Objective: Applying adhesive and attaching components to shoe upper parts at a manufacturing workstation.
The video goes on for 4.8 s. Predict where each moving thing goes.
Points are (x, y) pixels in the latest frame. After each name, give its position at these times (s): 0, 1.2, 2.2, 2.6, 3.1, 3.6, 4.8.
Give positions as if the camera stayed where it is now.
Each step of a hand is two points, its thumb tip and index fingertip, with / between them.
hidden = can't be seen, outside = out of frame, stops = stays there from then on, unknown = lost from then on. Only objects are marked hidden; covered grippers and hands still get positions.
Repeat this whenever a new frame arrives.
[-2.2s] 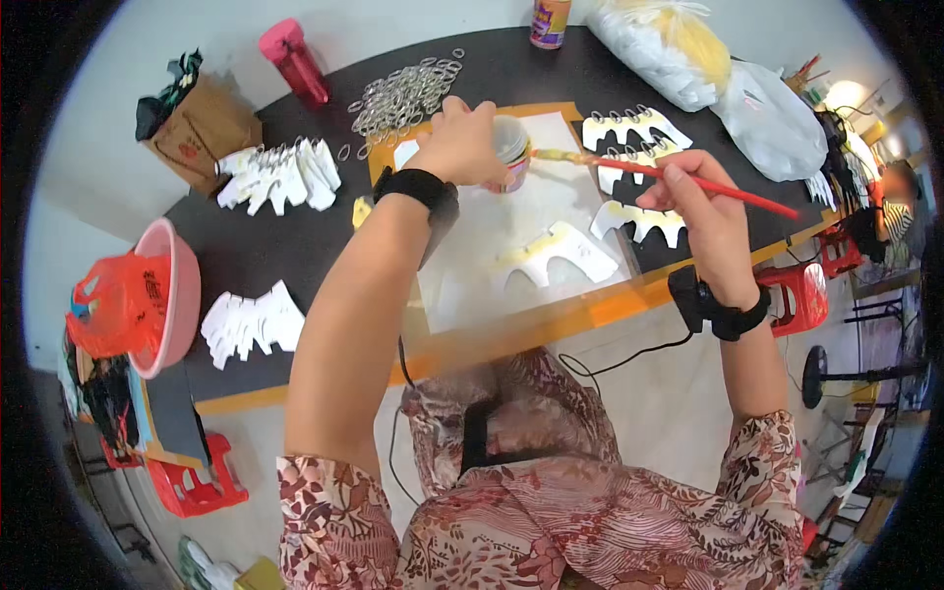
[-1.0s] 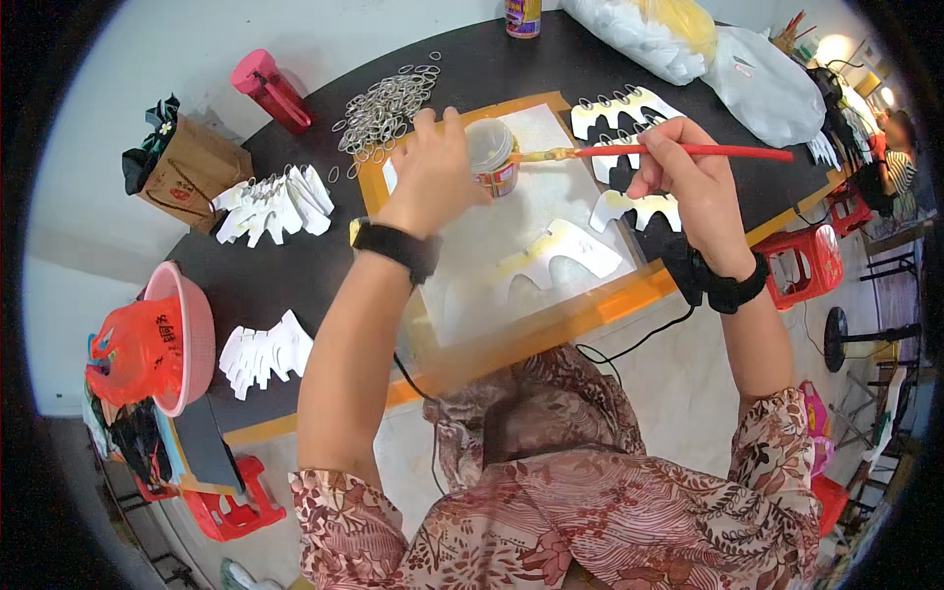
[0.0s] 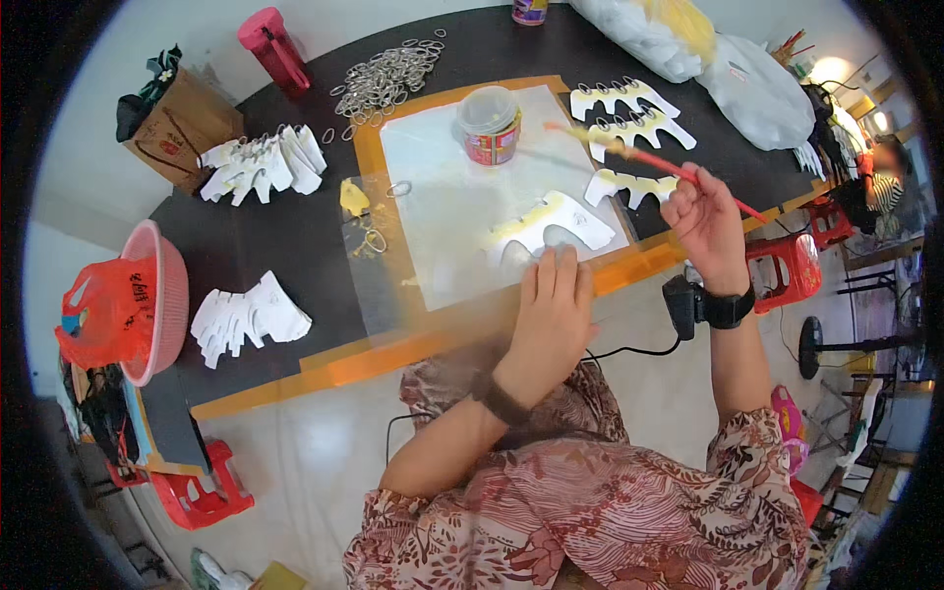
red-handled glue brush: (661, 164) (650, 238) (659, 243) (668, 241) (676, 236) (654, 234) (666, 178)
right hand: (708, 171)/(692, 169) (663, 253)/(657, 247) (671, 256)/(666, 250) (679, 252)/(672, 246) (683, 245)/(677, 239) (668, 243)/(661, 236) (723, 187)/(701, 185)

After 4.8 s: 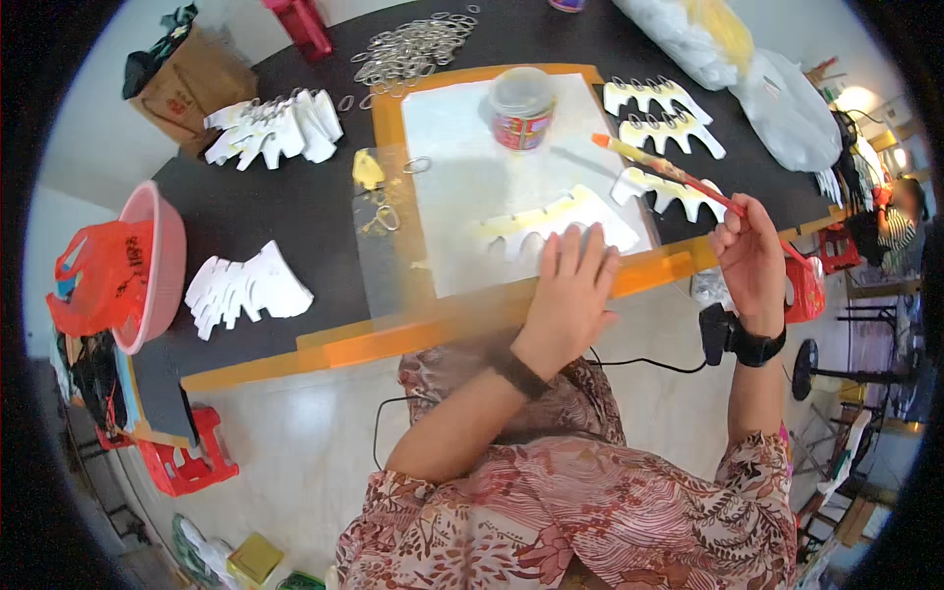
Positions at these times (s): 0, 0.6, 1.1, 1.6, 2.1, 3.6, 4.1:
red-handled glue brush: (702, 187) (693, 149) (645, 97) (647, 106) stops
oval metal ring: (417, 164) (417, 164) (417, 164) (417, 164) (425, 168) (571, 198) (571, 197)
left hand: (612, 317)/(615, 251) (617, 320)/(616, 252) (617, 320)/(615, 253) (618, 319)/(615, 259) (622, 319)/(634, 257) (634, 297)/(611, 229) unknown
right hand: (757, 205)/(736, 200) (722, 149)/(699, 143) (655, 82)/(637, 92) (489, 208)/(472, 188) (441, 166)/(426, 158) (569, 194)/(566, 188) (567, 192)/(565, 185)

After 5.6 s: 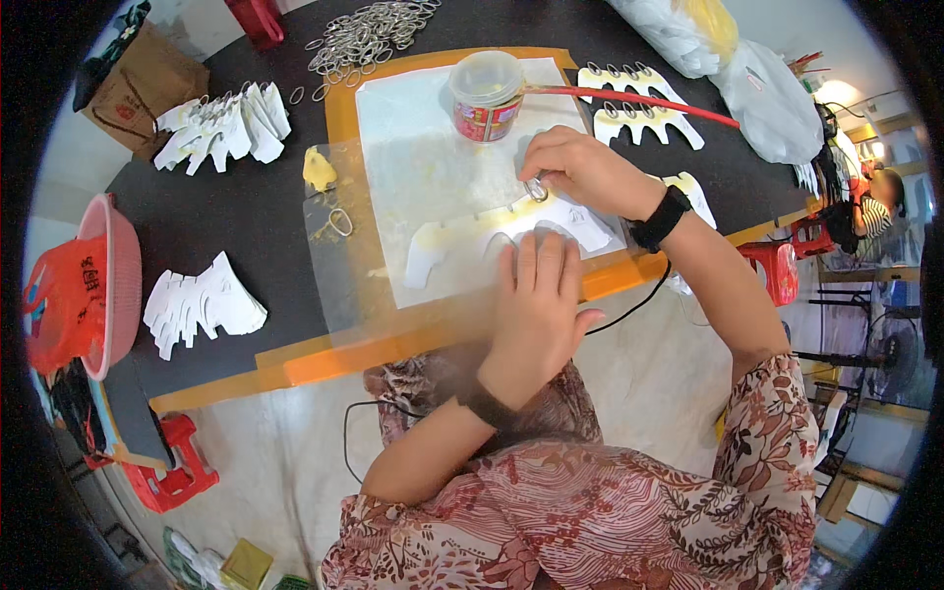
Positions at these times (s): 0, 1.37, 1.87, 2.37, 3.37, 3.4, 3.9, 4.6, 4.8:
oval metal ring: (341, 221) (341, 221) (339, 217) (539, 204) (512, 206) stops
left hand: (595, 314)/(573, 246) (517, 316)/(480, 258) (491, 326)/(456, 273) (554, 332)/(548, 284) (563, 303)/(545, 247) (564, 301)/(544, 245) (568, 294)/(537, 232) (572, 292)/(531, 226) (563, 286)/(531, 218)
right hand: (548, 184)/(531, 180) (413, 205)/(412, 190) (361, 218)/(358, 207) (547, 192)/(544, 186) (513, 192)/(509, 188) stops

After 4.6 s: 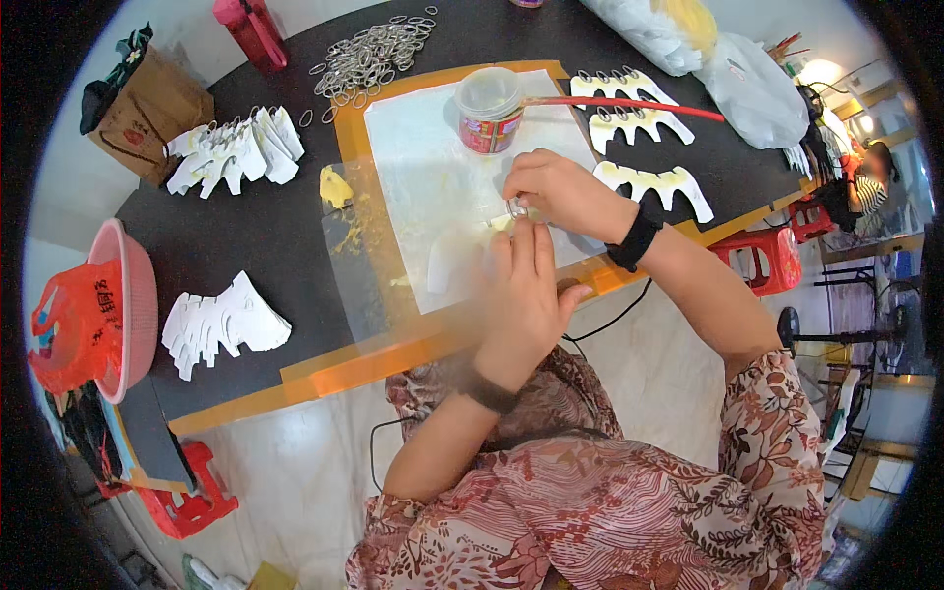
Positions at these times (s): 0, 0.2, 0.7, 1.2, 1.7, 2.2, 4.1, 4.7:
oval metal ring: hidden hidden hidden hidden hidden hidden (498, 205) (488, 223)
oval metal ring: hidden hidden hidden (340, 113) (327, 113) (328, 117) (389, 159) (389, 159)
left hand: (582, 287)/(539, 228) (574, 282)/(540, 219) (538, 284)/(518, 239) (562, 364)/(572, 305) (558, 354)/(542, 269) (563, 366)/(548, 281) (532, 310)/(524, 269) (545, 308)/(522, 258)
right hand: (524, 200)/(519, 197) (523, 197)/(517, 192) (342, 223)/(329, 229) (347, 105)/(336, 105) (339, 108)/(334, 99) (340, 125)/(334, 115) (506, 201)/(501, 195) (491, 212)/(491, 207)

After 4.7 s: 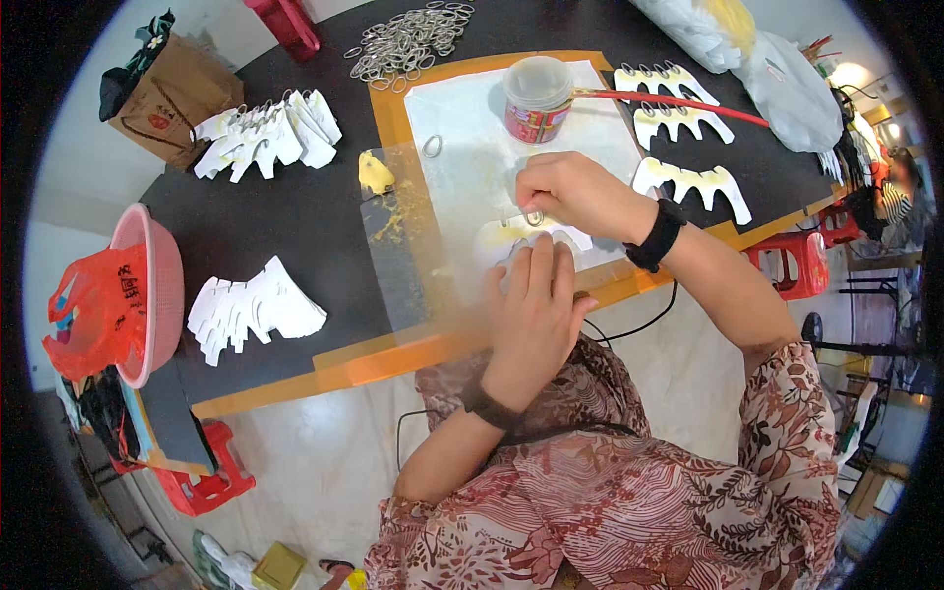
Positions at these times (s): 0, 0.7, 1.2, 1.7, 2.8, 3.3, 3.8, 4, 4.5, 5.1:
oval metal ring: (432, 146) (432, 146) (432, 146) (432, 146) (463, 180) (500, 219) stops
left hand: (585, 302)/(564, 251) (607, 295)/(565, 233) (603, 292)/(552, 226) (598, 283)/(547, 226) (568, 311)/(538, 272) (561, 302)/(533, 262) (562, 303)/(531, 258) (570, 301)/(532, 251) (576, 293)/(524, 235) (584, 292)/(533, 232)
right hand: (534, 204)/(534, 199) (530, 202)/(531, 197) (535, 201)/(531, 203) (526, 204)/(523, 200) (484, 175)/(482, 161) (513, 203)/(505, 202) (504, 210)/(498, 207) (506, 209)/(504, 201) (505, 207)/(506, 202) (491, 202)/(490, 198)

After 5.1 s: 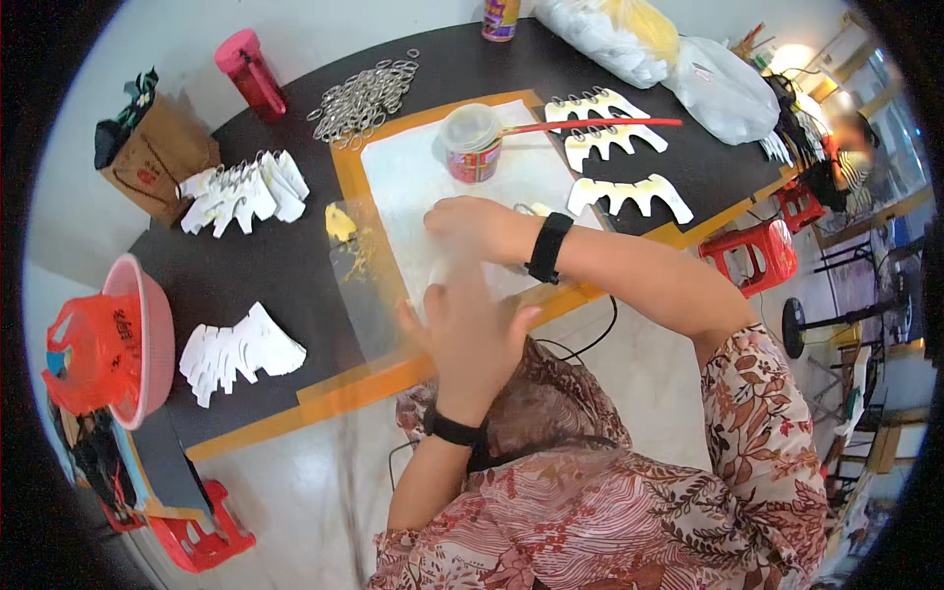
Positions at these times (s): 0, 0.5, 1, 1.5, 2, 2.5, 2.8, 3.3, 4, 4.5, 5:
white scalloped shoe upper piece: (501, 273) (501, 273) (501, 273) (501, 273) (501, 273) (501, 273) (501, 273) (501, 273) (501, 273) (501, 273) (515, 240)
white scalloped shoe upper piece with rings: (594, 103) (594, 103) (594, 103) (568, 87) (559, 80) stops
white scalloped shoe upper piece with rings: (615, 137) (615, 137) (615, 137) (615, 137) (615, 128) (593, 111) (585, 108) stops
white scalloped shoe upper piece: (631, 190) (631, 190) (631, 190) (631, 190) (631, 190) (631, 190) (631, 190) (634, 188) (610, 153) stops
left hand: (532, 309)/(477, 261) (485, 336)/(449, 296) (476, 341)/(447, 314) (478, 346)/(451, 318) (478, 341)/(452, 315) (479, 338)/(453, 313) (480, 337)/(454, 319) (478, 332)/(454, 307) (480, 334)/(459, 311) (444, 319)/(413, 298) (460, 301)/(446, 288)
right hand: (443, 241)/(442, 237) (632, 184)/(624, 178) (588, 140)/(580, 129) (562, 125)/(556, 107) (608, 188)/(597, 164) (581, 154)/(574, 129) (573, 156)/(567, 128) (630, 252)/(629, 219) (603, 195)/(606, 167) (589, 242)/(580, 210) (588, 229)/(586, 213)

